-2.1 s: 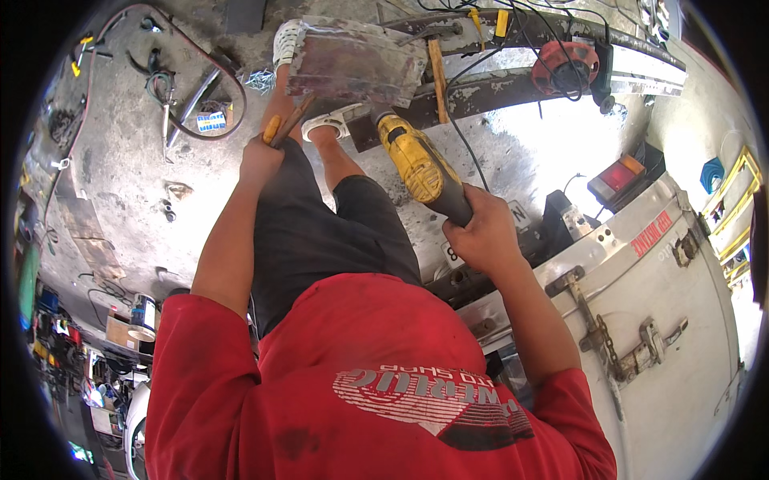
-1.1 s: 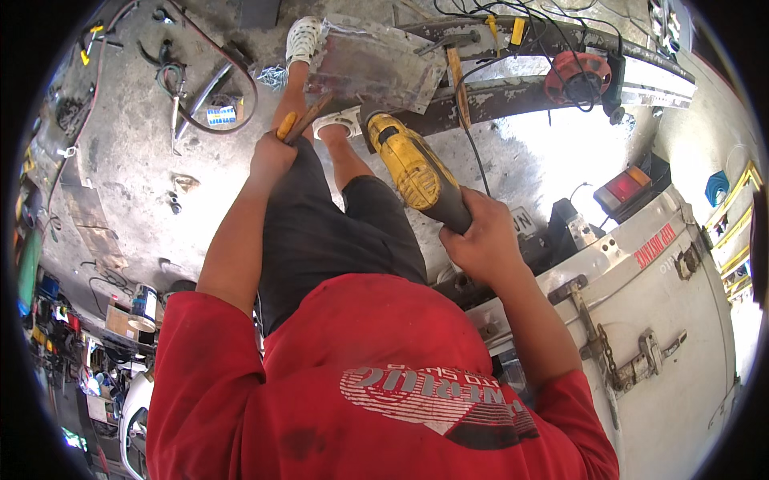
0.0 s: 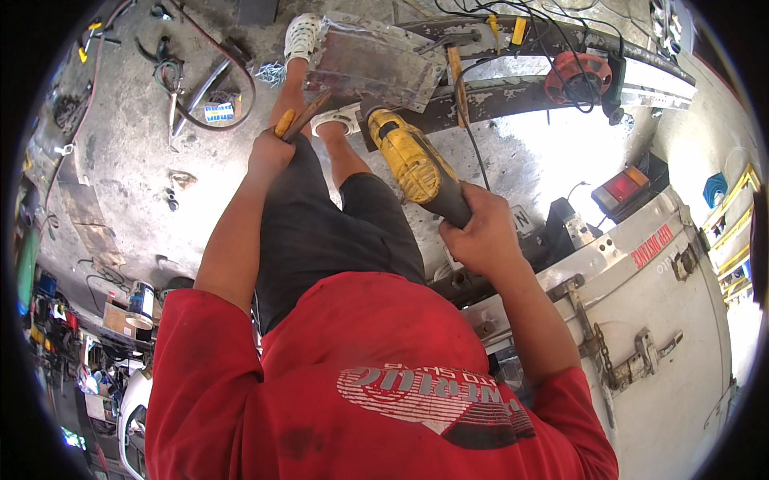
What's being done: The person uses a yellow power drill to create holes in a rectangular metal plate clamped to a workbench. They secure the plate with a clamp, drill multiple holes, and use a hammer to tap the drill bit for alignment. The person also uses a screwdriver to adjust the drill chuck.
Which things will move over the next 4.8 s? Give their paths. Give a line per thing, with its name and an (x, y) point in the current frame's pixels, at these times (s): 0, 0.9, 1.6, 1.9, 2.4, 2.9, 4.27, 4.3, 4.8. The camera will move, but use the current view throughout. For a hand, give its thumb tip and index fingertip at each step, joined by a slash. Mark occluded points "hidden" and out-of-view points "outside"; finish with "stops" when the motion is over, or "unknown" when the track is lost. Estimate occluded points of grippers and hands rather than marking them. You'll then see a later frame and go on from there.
yellow power drill: (410, 163) (408, 164) (401, 157) (394, 155) (386, 162) (388, 150) (665, 319) (668, 317) (690, 250)
left hand: (291, 142)/(280, 133) (291, 141)/(281, 133) (287, 141)/(280, 130) (286, 140)/(279, 130) (288, 140)/(283, 130) (293, 141)/(286, 133) (58, 180)/(57, 188) (51, 173)/(50, 181) unknown
right hand: (447, 222)/(453, 193) (447, 222)/(451, 193) (444, 213)/(453, 196) (445, 206)/(453, 186) (443, 205)/(444, 186) (440, 202)/(447, 182) (612, 362)/(629, 330) (615, 362)/(632, 328) (667, 283)/(662, 253)

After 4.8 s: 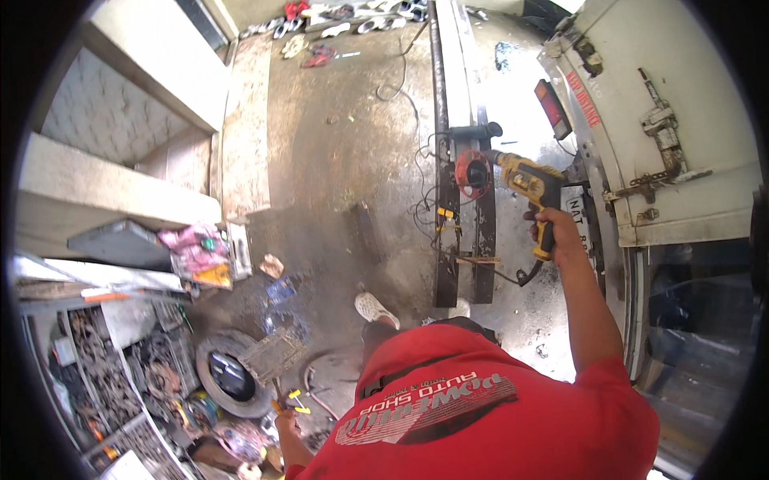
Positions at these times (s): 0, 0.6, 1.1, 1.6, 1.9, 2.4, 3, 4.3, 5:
yellow power drill: (530, 182) (523, 196) (494, 120) (463, 137) (451, 134) (462, 98) (453, 107) (449, 112) (449, 114)
rectangular metal plate with rusty stem: (273, 356) (236, 237) (275, 98) (342, 16) (388, 5) (455, 32) (459, 61) stops
small yellow-handled screwdriver: (276, 407) (205, 284) (231, 133) (298, 18) (344, 3) (413, 19) (419, 47) (413, 40) (445, 38)
left hand: (293, 410)/(292, 411) (232, 279)/(227, 281) (256, 127)/(251, 126) (294, 30)/(290, 27) (340, 13)/(337, 9) (406, 27)/(403, 26) (415, 55)/(412, 55) (415, 43)/(407, 45) (444, 32)/(444, 34)
right hand: (539, 215)/(531, 208) (522, 210)/(517, 210) (488, 124)/(482, 126) (446, 132)/(446, 134) (434, 128)/(431, 129) (442, 92)/(449, 102) (430, 106)/(451, 111) (426, 112)/(449, 120) (386, 102)/(414, 115)

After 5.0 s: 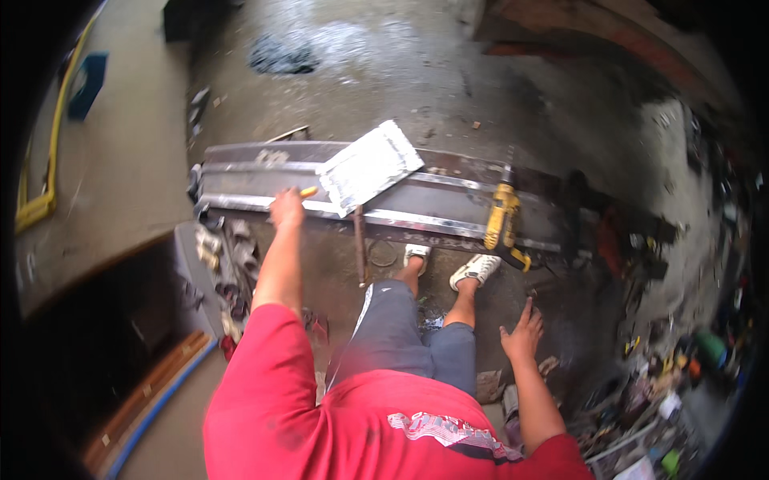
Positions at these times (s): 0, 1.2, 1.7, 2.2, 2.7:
left hand: (295, 197)/(296, 193) (477, 334)/(474, 321) (554, 323)/(550, 312) (672, 335)/(673, 322) (666, 313)/(663, 305)
right hand: (503, 331)/(532, 298) (474, 434)/(471, 433) (521, 430)/(516, 425) (565, 432)/(559, 430) (636, 406)/(632, 407)

